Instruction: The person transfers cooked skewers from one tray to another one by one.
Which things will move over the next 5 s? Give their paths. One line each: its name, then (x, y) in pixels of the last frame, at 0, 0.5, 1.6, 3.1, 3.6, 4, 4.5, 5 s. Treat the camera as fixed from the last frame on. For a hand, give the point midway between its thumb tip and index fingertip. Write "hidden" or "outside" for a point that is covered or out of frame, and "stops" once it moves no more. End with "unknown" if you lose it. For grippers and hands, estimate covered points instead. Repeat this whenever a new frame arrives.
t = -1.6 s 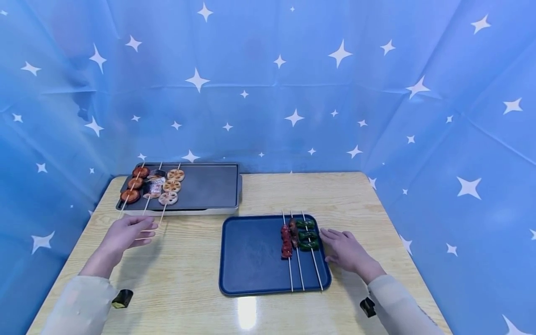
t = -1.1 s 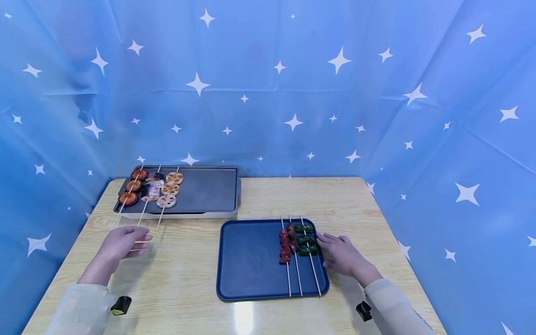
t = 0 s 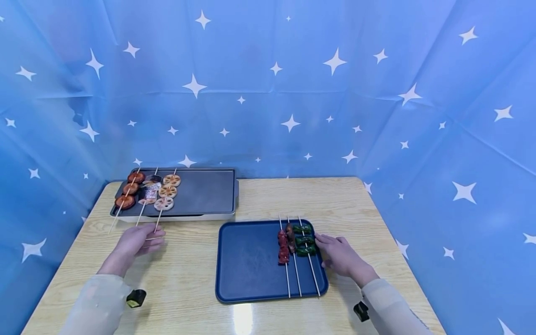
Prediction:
lotus root skewer: (167, 192) (168, 192) (170, 189) (203, 180) (226, 183) (240, 191) (260, 209) (263, 227)
left hand: (163, 227) (168, 226) (173, 221) (205, 222) (222, 226) (235, 233) (251, 249) (254, 267)

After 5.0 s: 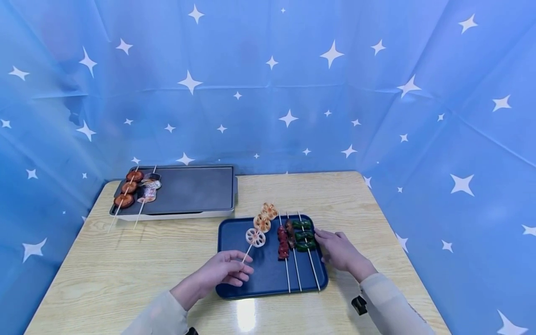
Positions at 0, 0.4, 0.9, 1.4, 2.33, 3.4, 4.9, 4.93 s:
lotus root skewer: (262, 223) (262, 232) (263, 237) (267, 237) (270, 242) stops
left hand: (254, 263) (255, 271) (263, 276) (271, 277) (282, 286) (275, 280) (190, 231) (188, 231)

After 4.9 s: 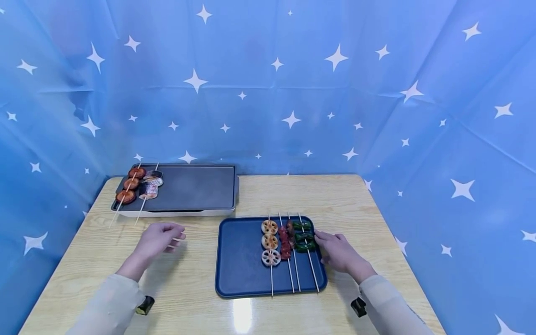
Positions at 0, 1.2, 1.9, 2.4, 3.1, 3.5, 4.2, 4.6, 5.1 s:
silver and black fish skewer: (151, 185) (151, 185) (151, 185) (151, 185) (152, 184) (153, 184) (153, 185) (153, 183) (162, 175)
left hand: (189, 229) (135, 227) (143, 222) (147, 218) (149, 217) (154, 215) (152, 213) (153, 211) (163, 208)

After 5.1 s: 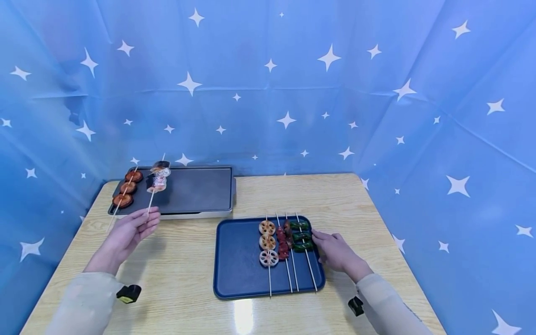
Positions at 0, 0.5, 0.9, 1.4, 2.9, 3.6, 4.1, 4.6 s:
silver and black fish skewer: (157, 178) (175, 176) (191, 180) (218, 186) (243, 231) (244, 240) stops
left hand: (159, 210) (175, 212) (187, 216) (208, 224) (229, 266) (236, 276) (247, 278) (250, 279)

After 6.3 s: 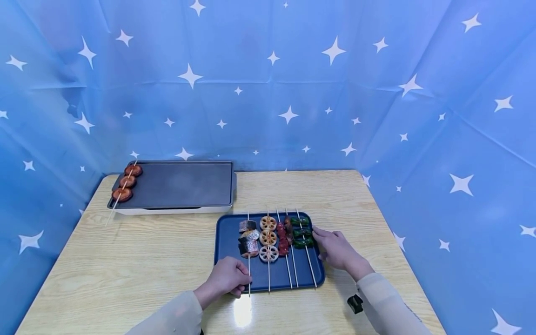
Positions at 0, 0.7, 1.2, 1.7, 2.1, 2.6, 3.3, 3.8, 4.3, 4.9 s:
left hand: (257, 281) (237, 256) (205, 230) (165, 212) (128, 199) (96, 205) (115, 219) (118, 217) (121, 215) (119, 212)

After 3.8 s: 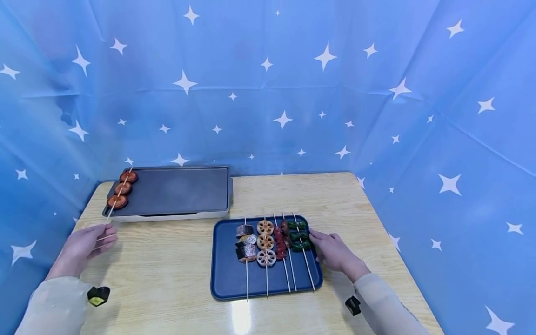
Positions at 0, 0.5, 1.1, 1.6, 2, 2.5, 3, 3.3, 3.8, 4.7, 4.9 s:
brown mushroom skewer: (122, 189) (123, 189) (124, 188) (128, 185) (130, 178) (146, 175) (165, 171) (182, 173) (209, 187) (231, 226) (228, 231)
left hand: (114, 225) (117, 223) (115, 220) (117, 217) (125, 214) (141, 215) (163, 214) (178, 217) (201, 233) (214, 271) (212, 278)

